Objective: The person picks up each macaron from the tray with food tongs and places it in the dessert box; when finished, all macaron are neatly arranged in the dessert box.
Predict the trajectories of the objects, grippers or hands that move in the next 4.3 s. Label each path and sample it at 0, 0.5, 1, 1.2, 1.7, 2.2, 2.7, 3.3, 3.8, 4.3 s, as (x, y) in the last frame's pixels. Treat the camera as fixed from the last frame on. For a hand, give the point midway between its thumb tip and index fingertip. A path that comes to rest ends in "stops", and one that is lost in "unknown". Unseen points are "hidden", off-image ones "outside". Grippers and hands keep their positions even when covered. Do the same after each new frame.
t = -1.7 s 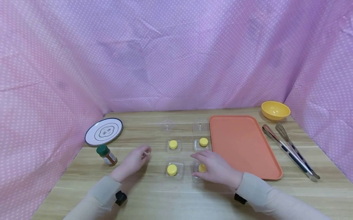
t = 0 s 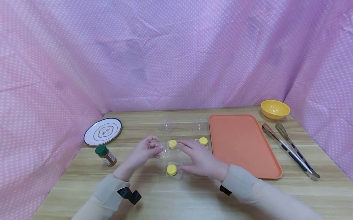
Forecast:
clear plastic dome lid: (167, 150) (168, 159) (170, 160) (172, 160) (172, 163) (171, 166) stops
left hand: (159, 147) (163, 151) (165, 152) (166, 152) (166, 164) (165, 167) (165, 170) (169, 169) stops
right hand: (175, 158) (173, 162) (173, 164) (174, 164) (173, 165) (172, 169) (171, 170) stops

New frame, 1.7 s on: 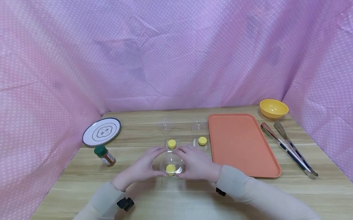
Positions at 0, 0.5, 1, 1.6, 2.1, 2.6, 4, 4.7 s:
left hand: (166, 164) (164, 167) (164, 169) (168, 169) (168, 169) (169, 169) (163, 152) (158, 136)
right hand: (172, 165) (171, 168) (171, 170) (174, 169) (174, 169) (173, 170) (173, 169) (186, 159)

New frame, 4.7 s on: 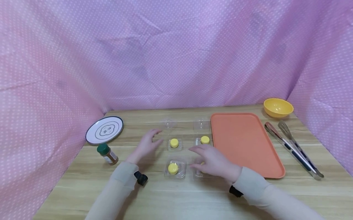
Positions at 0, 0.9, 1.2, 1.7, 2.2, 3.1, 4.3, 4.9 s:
clear plastic dome lid: (169, 124) (169, 124) (169, 124) (168, 124) (166, 125) (153, 125) (159, 129) (172, 133)
left hand: (160, 136) (164, 128) (167, 128) (168, 128) (167, 128) (151, 124) (155, 127) (165, 129)
right hand: (188, 159) (204, 150) (204, 150) (203, 150) (205, 149) (204, 148) (191, 143) (183, 138)

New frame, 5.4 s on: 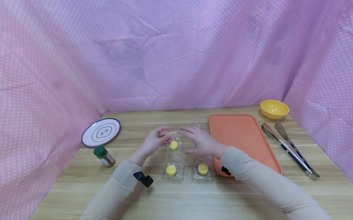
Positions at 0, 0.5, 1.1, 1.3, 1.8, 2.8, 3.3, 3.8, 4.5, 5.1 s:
clear plastic dome lid: (174, 137) (175, 140) (174, 142) (174, 142) stops
left hand: (168, 133) (172, 135) (172, 143) (170, 143) (168, 144) (169, 146) stops
right hand: (180, 142) (180, 145) (177, 143) (176, 143) (173, 145) (174, 145) (174, 145) (173, 145) (175, 141) (190, 129)

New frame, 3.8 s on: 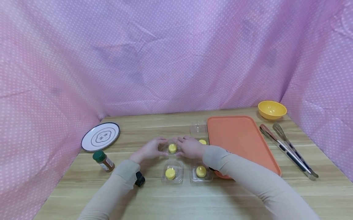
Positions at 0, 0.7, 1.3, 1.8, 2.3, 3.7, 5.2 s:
clear plastic dome lid: (198, 129) (198, 129) (198, 129) (198, 129) (198, 129) (199, 127) (189, 130)
left hand: (167, 149) (168, 150) (168, 150) (168, 150) (168, 149) (166, 145) (180, 137)
right hand: (172, 148) (174, 144) (188, 132) (197, 131) (201, 132) (202, 130) (194, 126)

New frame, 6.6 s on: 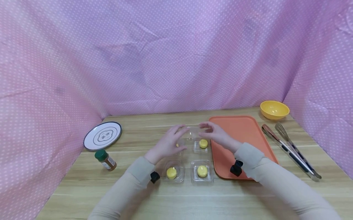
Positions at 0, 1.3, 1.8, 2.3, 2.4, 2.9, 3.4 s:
clear plastic dome lid: (191, 134) (200, 139) (202, 141) stops
left hand: (187, 139) (195, 140) (195, 143) (195, 146) (195, 146) (196, 146) (195, 149)
right hand: (198, 130) (200, 141) (202, 144) (202, 146) stops

